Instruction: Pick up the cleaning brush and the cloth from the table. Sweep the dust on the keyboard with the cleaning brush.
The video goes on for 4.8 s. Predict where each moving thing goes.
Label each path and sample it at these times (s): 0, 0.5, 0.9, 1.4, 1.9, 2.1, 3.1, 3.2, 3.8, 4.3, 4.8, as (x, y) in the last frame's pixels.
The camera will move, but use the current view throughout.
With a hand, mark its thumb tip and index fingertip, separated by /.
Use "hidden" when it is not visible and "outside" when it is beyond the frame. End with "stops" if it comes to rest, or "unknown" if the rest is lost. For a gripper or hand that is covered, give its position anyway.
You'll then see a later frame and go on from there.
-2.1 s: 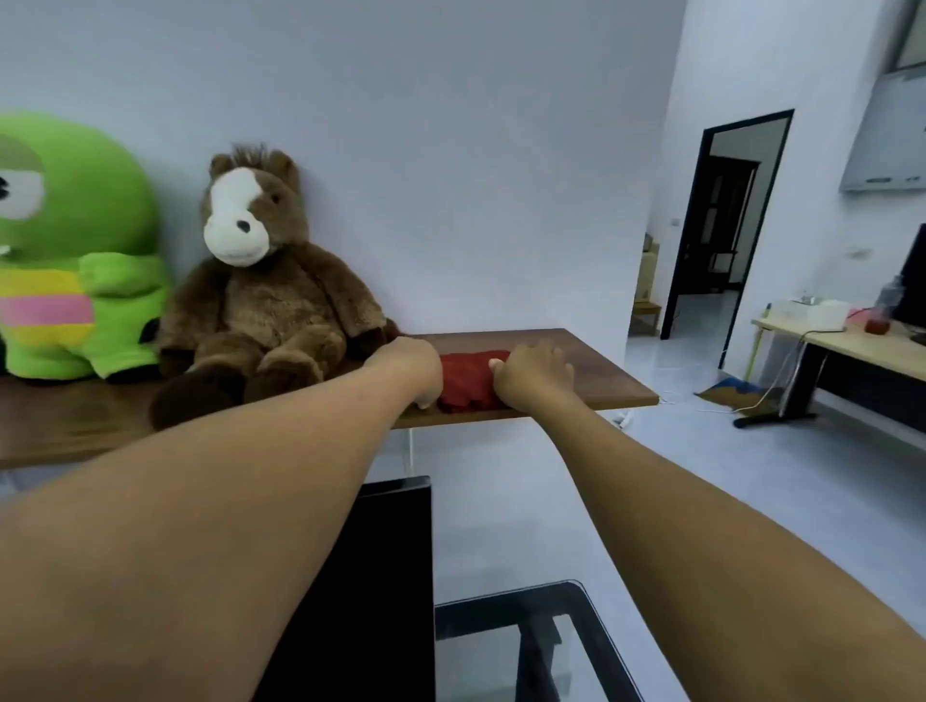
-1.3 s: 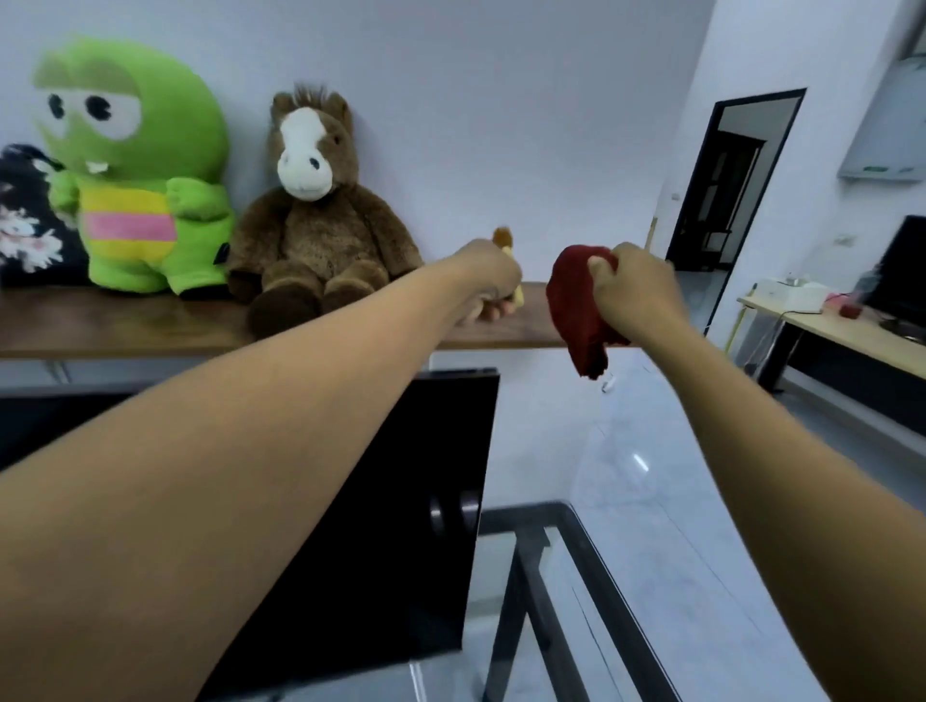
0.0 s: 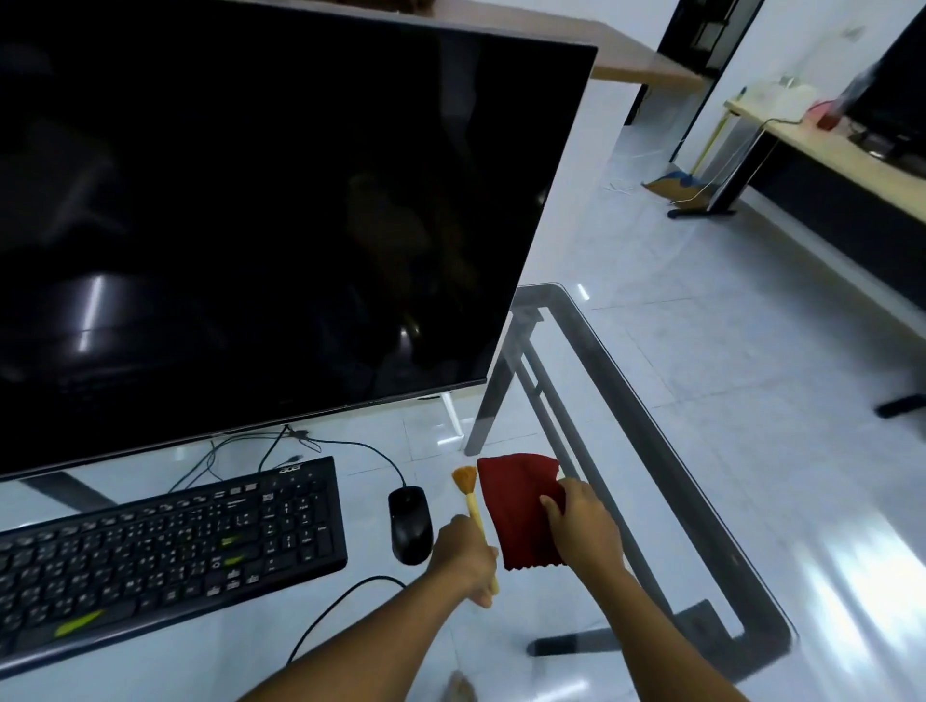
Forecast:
small wooden-handled cleaning brush: (477, 524) (473, 511) (474, 503) (128, 509) (19, 569) (37, 567) (50, 516) (2, 534) outside (21, 531) (66, 557)
left hand: (495, 553)/(482, 553) (413, 495)/(408, 492) (180, 539)/(182, 515) outside outside outside outside outside outside outside outside
right hand: (545, 491)/(556, 486) (458, 533)/(476, 532) (480, 548)/(484, 533) (143, 482)/(156, 475) (32, 553)/(23, 547) (44, 559)/(36, 561) (58, 508)/(38, 517) (12, 523)/(4, 531) outside (35, 524)/(3, 532) (71, 549)/(63, 551)

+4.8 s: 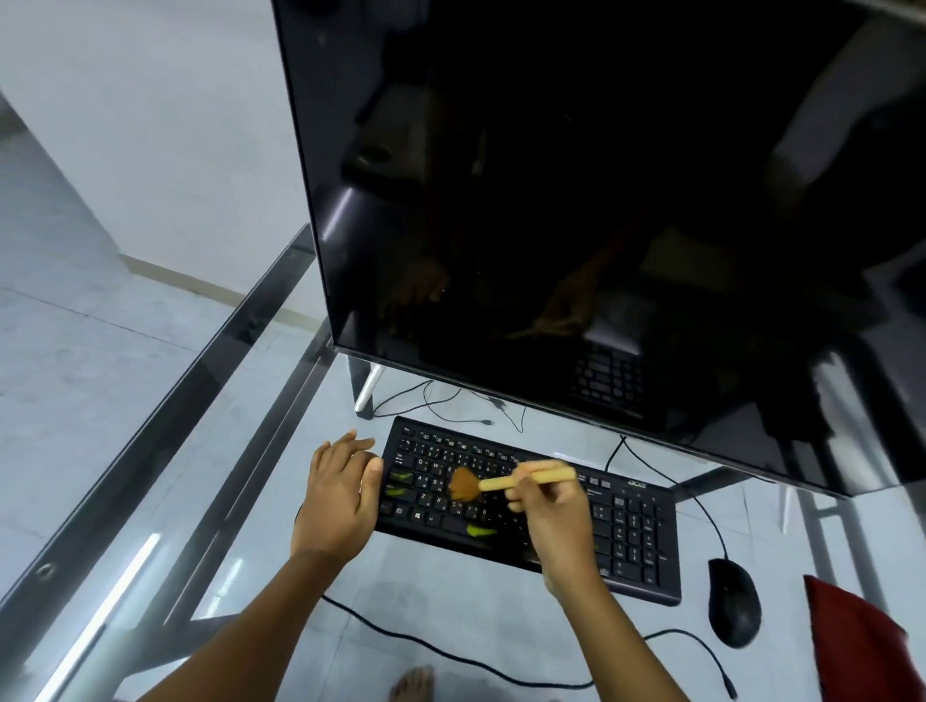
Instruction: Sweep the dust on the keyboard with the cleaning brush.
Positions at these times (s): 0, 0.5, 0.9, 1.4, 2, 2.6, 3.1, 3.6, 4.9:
small wooden-handled cleaning brush: (511, 481) (498, 445) (448, 423) (517, 467) (577, 484) (598, 547) (606, 482) (665, 516) (697, 570)
left hand: (372, 459)/(380, 458) (373, 459)/(380, 459) (374, 457)/(379, 457) (372, 459)/(378, 457) (488, 476)/(483, 433) (497, 480)/(490, 442) (526, 488)/(512, 441) (603, 525)/(579, 456) (576, 504)/(566, 456)
right hand: (515, 476)/(510, 475) (498, 439)/(494, 446) (458, 418)/(452, 421) (530, 457)/(524, 461) (587, 483)/(581, 487) (611, 534)/(606, 543) (619, 477)/(617, 482) (687, 514)/(681, 516) (713, 548)/(708, 560)

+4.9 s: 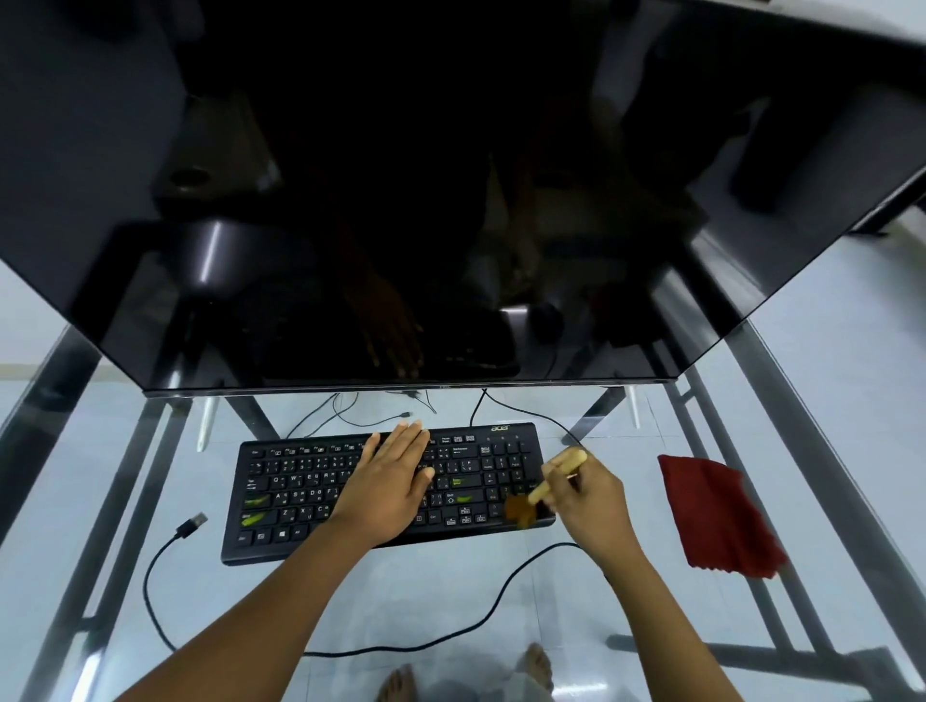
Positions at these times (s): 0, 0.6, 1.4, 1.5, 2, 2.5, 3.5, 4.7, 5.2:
small wooden-handled cleaning brush: (546, 488) (557, 445) (540, 436) (522, 455) (555, 504) (544, 466) (436, 449) (367, 448) (337, 470)
left hand: (430, 468)/(424, 425) (435, 463)/(426, 425) (440, 473)/(428, 426) (448, 478)/(427, 425) (440, 470)/(435, 424) (434, 467)/(437, 422) (404, 523)/(371, 439) (331, 521)/(257, 433) (282, 556)/(215, 447)
right hand: (555, 464)/(552, 475) (564, 440)/(558, 444) (552, 437)/(543, 438) (538, 447)/(532, 451) (560, 486)/(555, 498) (550, 448)/(547, 458) (440, 443)/(431, 450) (366, 443)/(361, 453) (336, 460)/(333, 471)

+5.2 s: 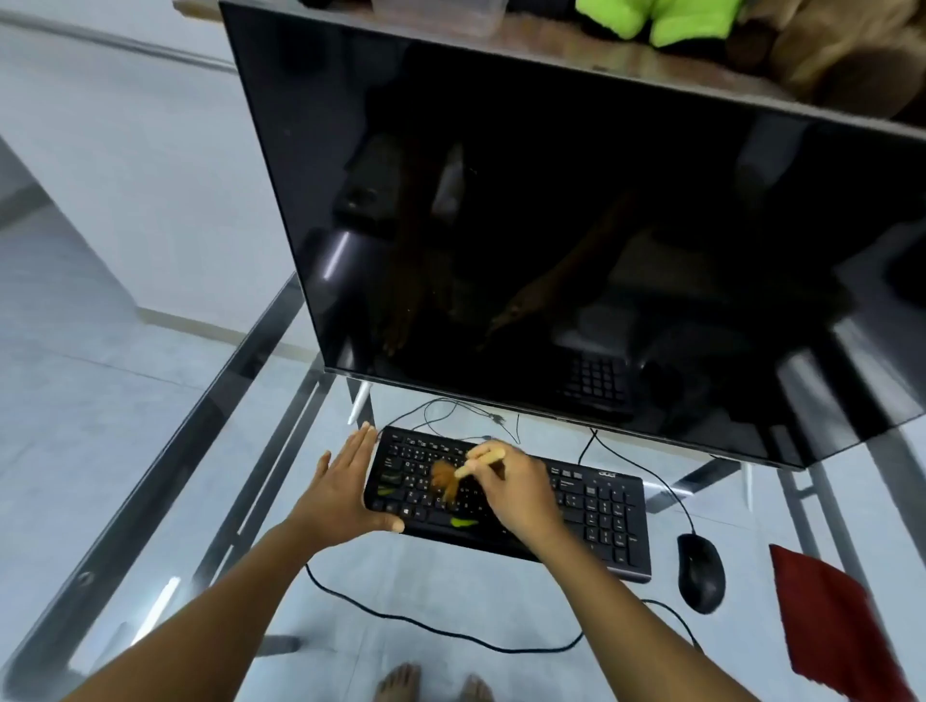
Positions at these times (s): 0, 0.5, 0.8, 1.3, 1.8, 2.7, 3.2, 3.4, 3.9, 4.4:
small wooden-handled cleaning brush: (469, 468) (477, 468) (468, 420) (439, 418) (445, 473) (439, 412) (495, 420) (509, 447) (547, 462) (553, 475)
left hand: (411, 527)/(370, 423) (412, 529)/(382, 422) (410, 530)/(380, 422) (413, 528)/(378, 421) (411, 530)/(380, 422) (410, 522)/(368, 433) (423, 497)/(384, 413) (461, 510)/(434, 420) (469, 530)/(460, 433) (468, 531)/(461, 432)
right hand: (470, 459)/(465, 468) (486, 465)/(474, 466) (473, 418)/(463, 421) (439, 418)/(428, 421) (451, 468)/(443, 470) (434, 410)/(426, 413) (495, 421)/(484, 421) (517, 441)/(508, 441) (551, 458)/(542, 459) (558, 472)/(551, 471)

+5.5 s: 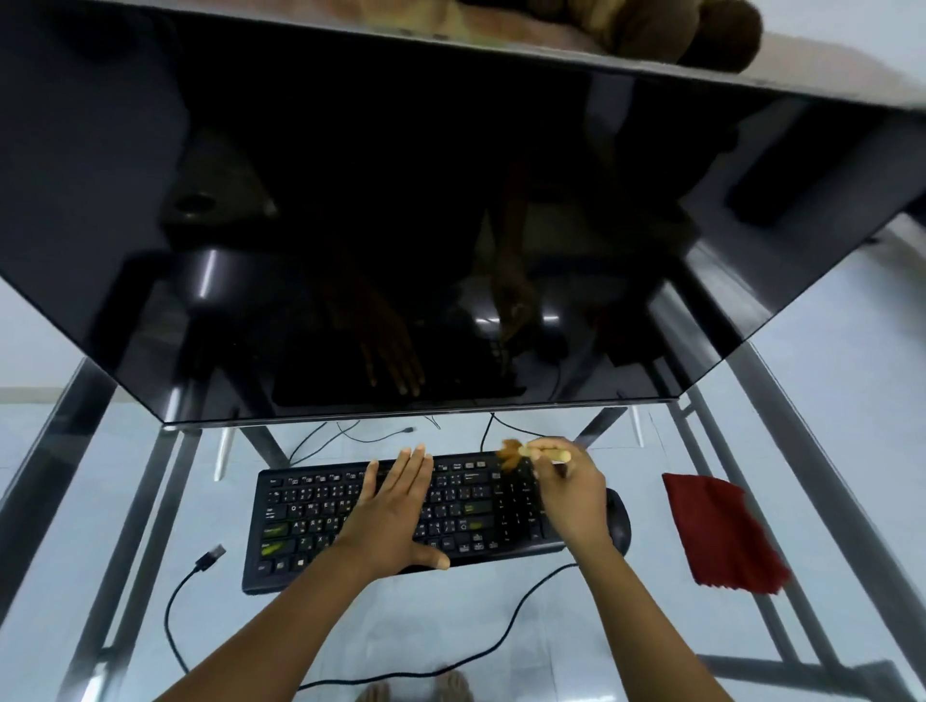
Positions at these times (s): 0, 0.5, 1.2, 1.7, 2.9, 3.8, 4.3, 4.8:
small wooden-handled cleaning brush: (534, 453) (570, 469) (571, 506) (558, 496) (556, 524) (554, 454) (578, 469) (598, 492)
left hand: (454, 555)/(425, 446) (473, 558)/(440, 453) (498, 558)/(454, 458) (496, 559)/(455, 458) (485, 559)/(453, 457) (486, 558)/(453, 456) (485, 557)/(454, 455) (490, 562)/(450, 454)
right hand: (536, 453)/(528, 451) (571, 470)/(561, 469) (580, 502)/(570, 506) (565, 484)/(555, 489) (568, 511)/(562, 518) (554, 451)/(547, 456) (578, 470)/(570, 475) (592, 492)/(584, 494)

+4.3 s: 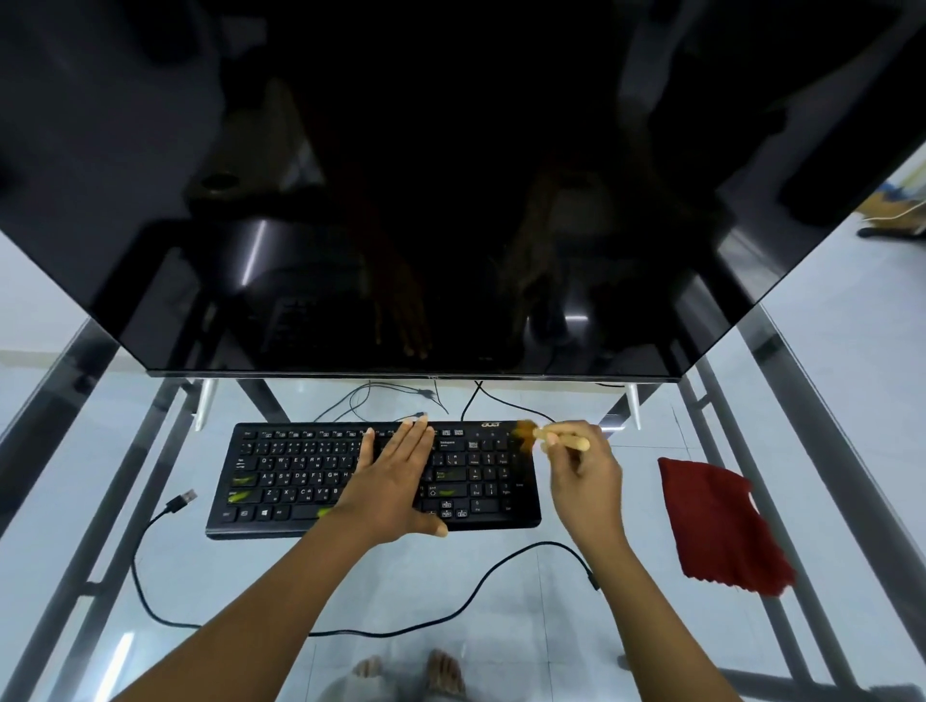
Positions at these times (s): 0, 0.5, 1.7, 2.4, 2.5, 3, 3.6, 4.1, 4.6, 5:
small wooden-handled cleaning brush: (551, 437) (571, 462) (411, 455) (348, 439) (343, 432) (296, 452) (300, 451) (266, 403) (298, 413) (279, 473)
left hand: (451, 524)/(429, 419) (451, 527)/(424, 417) (264, 534)/(229, 432) (257, 539)/(227, 442) (259, 537)/(228, 442) (260, 538)/(231, 444) (255, 543)/(222, 437) (266, 522)/(217, 416) (263, 523)/(218, 415) (261, 531)/(221, 418)
right hand: (551, 439)/(542, 442) (566, 462)/(554, 463) (422, 451)/(411, 451) (355, 436)/(343, 437) (352, 431)/(338, 431) (298, 449)/(287, 449) (308, 437)/(299, 443) (265, 397)/(256, 398) (303, 408)/(292, 407) (295, 466)/(280, 464)

